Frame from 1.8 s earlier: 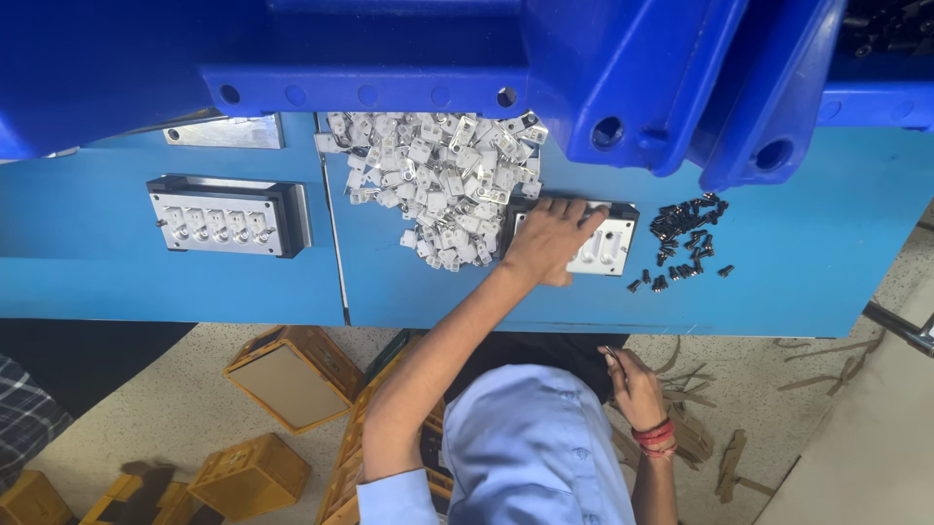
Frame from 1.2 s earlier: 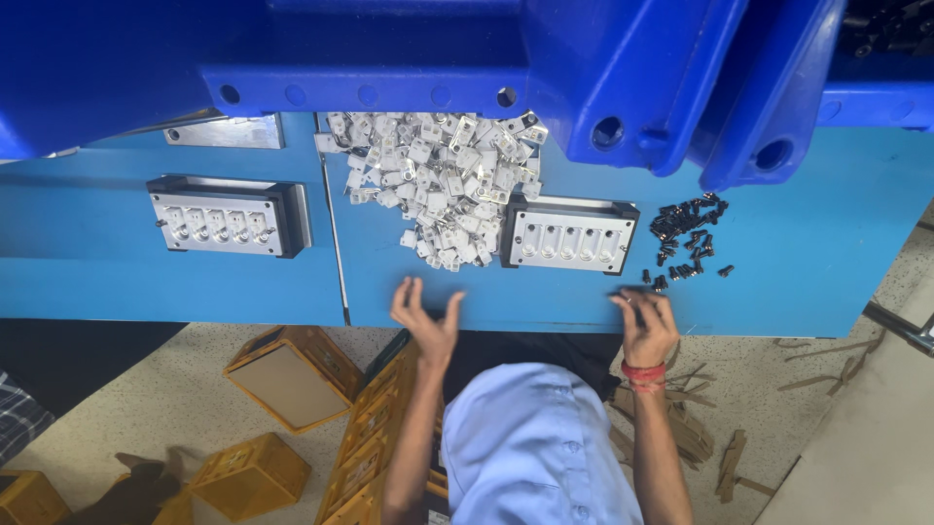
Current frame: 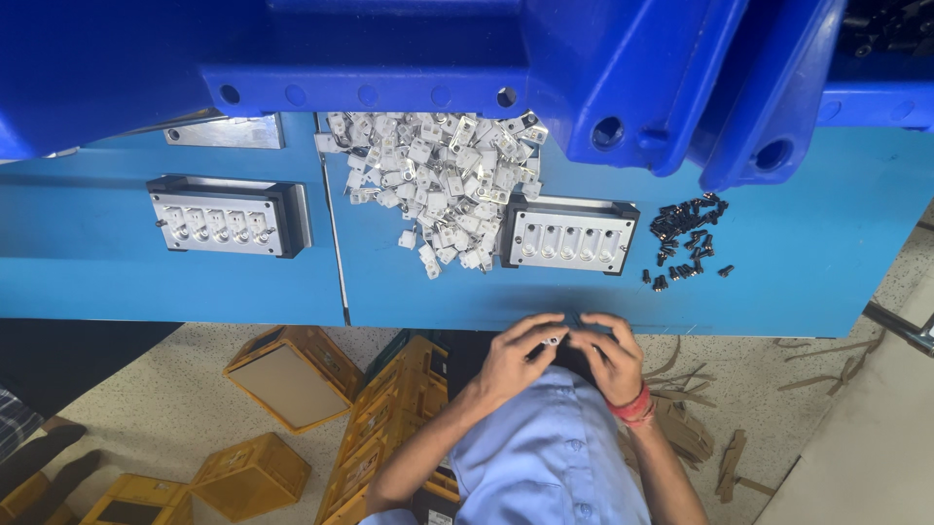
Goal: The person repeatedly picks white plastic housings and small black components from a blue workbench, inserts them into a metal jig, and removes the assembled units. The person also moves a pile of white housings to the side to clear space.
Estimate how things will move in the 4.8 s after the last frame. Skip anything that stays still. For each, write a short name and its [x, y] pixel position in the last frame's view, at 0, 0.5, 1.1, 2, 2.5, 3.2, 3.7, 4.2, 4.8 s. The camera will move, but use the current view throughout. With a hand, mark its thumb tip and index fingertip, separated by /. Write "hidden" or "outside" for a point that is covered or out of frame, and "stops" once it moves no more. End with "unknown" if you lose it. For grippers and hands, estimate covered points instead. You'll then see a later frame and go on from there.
white plastic housing: [553, 341] [547, 334] [530, 241] stops
white plastic housing: hidden hidden hidden [505, 329] [558, 354] [546, 337] [552, 239] stops
small black pin: [645, 276] [645, 276] [645, 276] [598, 323] [568, 354] hidden hidden hidden hidden
left hand: [556, 346]/[565, 329] [544, 342]/[559, 321] [525, 262]/[518, 234] [519, 335]/[499, 334] [557, 357]/[569, 341] [547, 345]/[558, 324] [560, 254]/[551, 227] [428, 272]/[414, 258] [472, 302]/[463, 289]
right hand: [578, 342]/[578, 335] [566, 381]/[565, 368] [601, 359]/[611, 351] [548, 380]/[559, 359] [565, 355]/[577, 345] [566, 391]/[567, 379] [593, 382]/[601, 375] [653, 305]/[665, 293] [583, 344]/[579, 336]

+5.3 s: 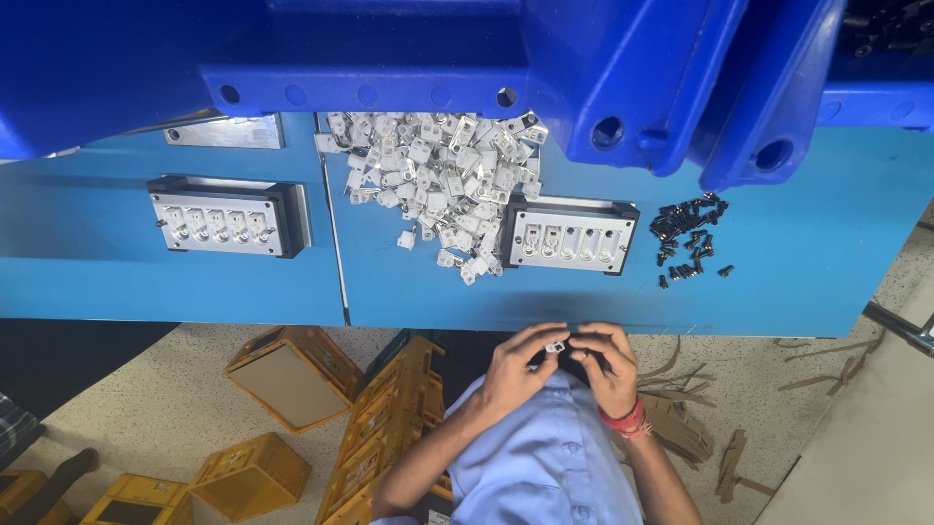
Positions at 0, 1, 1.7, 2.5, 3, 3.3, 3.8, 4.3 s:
thin metal tweezers: hidden hidden [674, 298] hidden hidden hidden [577, 360] hidden
white plastic housing: [555, 347] [572, 239] stops
white plastic housing: [407, 239] [407, 239] [414, 241] [433, 295] [553, 352] [561, 355] [551, 339] [569, 315]
left hand: [556, 352]/[564, 331] [581, 265]/[576, 238] [414, 269]/[410, 256] [444, 295]/[425, 287] [545, 357]/[560, 337] [553, 363]/[568, 340] [552, 347]/[565, 324] [561, 327]/[571, 303]
right hand: [575, 350]/[576, 340] [607, 378]/[611, 374] [653, 286]/[669, 280] [556, 358]/[559, 344] [558, 354]/[567, 342] [559, 359]/[570, 349] [584, 404]/[586, 398] [605, 399]/[605, 393]

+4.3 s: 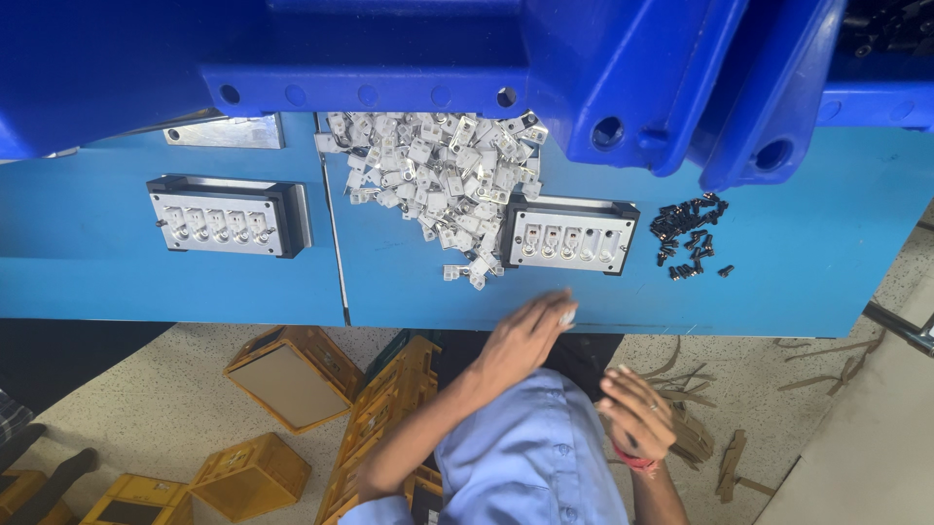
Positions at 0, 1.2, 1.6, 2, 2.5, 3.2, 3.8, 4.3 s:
five-slot metal jig plate: [571, 242] [571, 242] [571, 242] [571, 242] [571, 242] [571, 242] [569, 241] [571, 270]
thin metal tweezers: hidden [670, 298] hidden hidden hidden [605, 336] hidden hidden
white plastic housing: [552, 241] [552, 241] [552, 241] [552, 241] [552, 241] [552, 241] [552, 241] [546, 259]
white plastic housing: [571, 242] [571, 242] [571, 242] [571, 242] [571, 242] [571, 242] [571, 242] [565, 270]
white plastic housing: [568, 315] [588, 243] [588, 243] [588, 243] [588, 243] [588, 243] [588, 243] [584, 278]
white plastic housing: [454, 273] [455, 271] [446, 292] [555, 349] [562, 341] [560, 321] [611, 243] [604, 289]
left hand: [560, 327]/[570, 303] [463, 283]/[444, 267] [461, 294]/[452, 282] [548, 353]/[557, 328] [564, 346]/[575, 323] [573, 346]/[581, 309] [531, 310]/[540, 290] [557, 290]/[560, 276]
right hand: [604, 399]/[604, 394] [643, 285]/[651, 284] [589, 349]/[587, 337] [564, 355]/[566, 342] [588, 341]/[586, 330] [609, 363]/[604, 351] [593, 256]/[617, 226] [619, 302]/[631, 291]

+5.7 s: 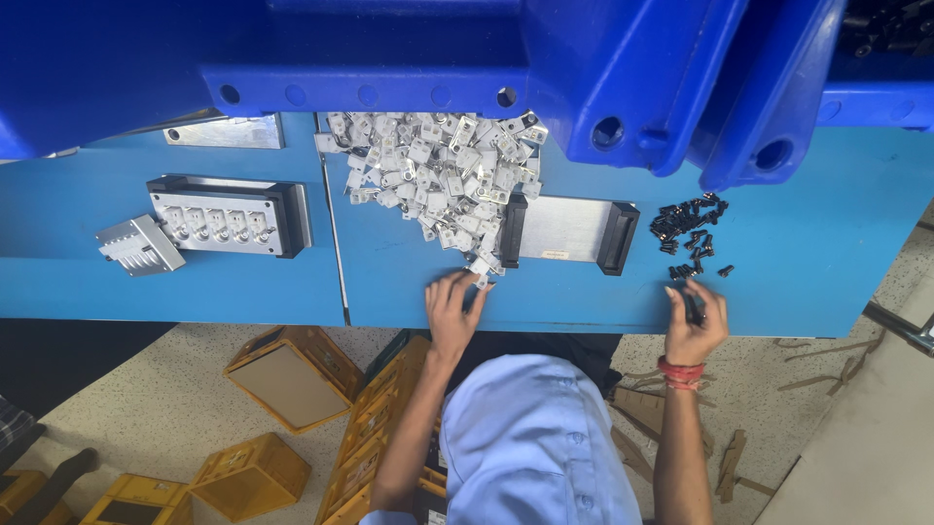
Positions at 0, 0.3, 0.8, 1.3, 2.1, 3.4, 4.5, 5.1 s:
thin metal tweezers: [693, 306] [683, 308] [667, 310] [598, 356] hidden hidden [584, 356] [727, 294]
white plastic housing: [480, 277] [504, 306] [545, 318] [568, 327] [563, 333] [562, 289] stops
white plastic housing: hidden hidden hidden hidden hidden [526, 299] [558, 328] [542, 281]
left hand: [490, 287]/[473, 273] [514, 316]/[498, 306] [551, 324]/[556, 307] [552, 335]/[573, 311] [562, 350]/[580, 323] [521, 307]/[516, 310] [554, 338]/[568, 316] [482, 300]/[483, 281]
right hand: [672, 289]/[688, 283] [655, 279]/[668, 278] [651, 296]/[667, 285] [574, 350]/[587, 343] [579, 371]/[579, 361] [574, 356]/[578, 347] [593, 383]/[593, 378] [713, 274]/[717, 277]

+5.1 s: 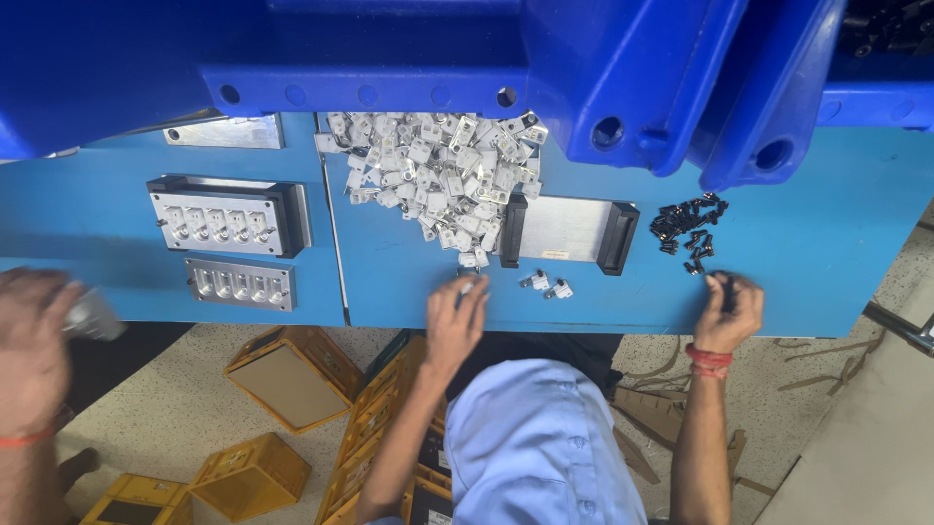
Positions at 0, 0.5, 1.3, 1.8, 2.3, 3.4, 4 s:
five-slot metal jig plate: [239, 284] [239, 284] [239, 284] [239, 284] [239, 284] [574, 249] [570, 241]
thin metal tweezers: [727, 295] [588, 374] hidden hidden [697, 290] [689, 307] [687, 311]
white plastic housing: [466, 287] [515, 335] [555, 336] [560, 339] [529, 279] stops
left hand: [482, 300]/[482, 282] [527, 333]/[511, 329] [557, 342]/[566, 322] [553, 348]/[567, 326] [479, 310]/[487, 295] [590, 288]/[642, 211] [497, 275]/[493, 262]
right hand: [713, 274]/[717, 278] [562, 379]/[567, 369] [593, 363]/[589, 354] [597, 379]/[594, 371] [680, 275]/[694, 270] [671, 296]/[679, 291] [665, 301]/[673, 293]

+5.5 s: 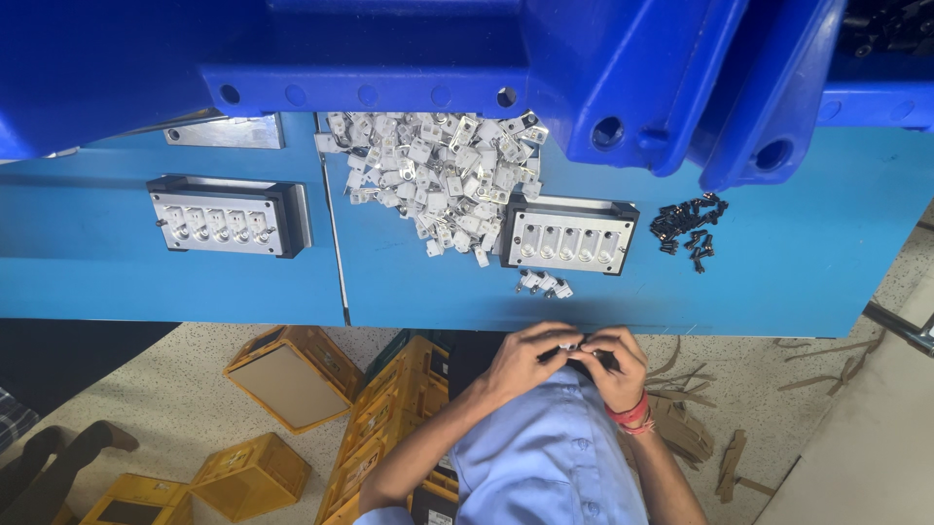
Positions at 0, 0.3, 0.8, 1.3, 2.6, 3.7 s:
thin metal tweezers: hidden hidden hidden [641, 344] hidden [564, 361]
white plastic housing: [566, 346] [557, 333] [551, 311] [528, 241] stops
white plastic housing: [482, 257] [482, 257] [482, 257] hidden hidden [543, 336]
left hand: [566, 352]/[578, 335] [563, 340]/[564, 323] [537, 325]/[555, 301] [524, 264]/[524, 234] [555, 353]/[562, 340] [543, 345]/[557, 325]
right hand: [578, 351]/[586, 341] [604, 374]/[598, 369] [594, 377]/[591, 374] [651, 358]/[654, 353] [558, 353]/[573, 343] [569, 402]/[573, 394]

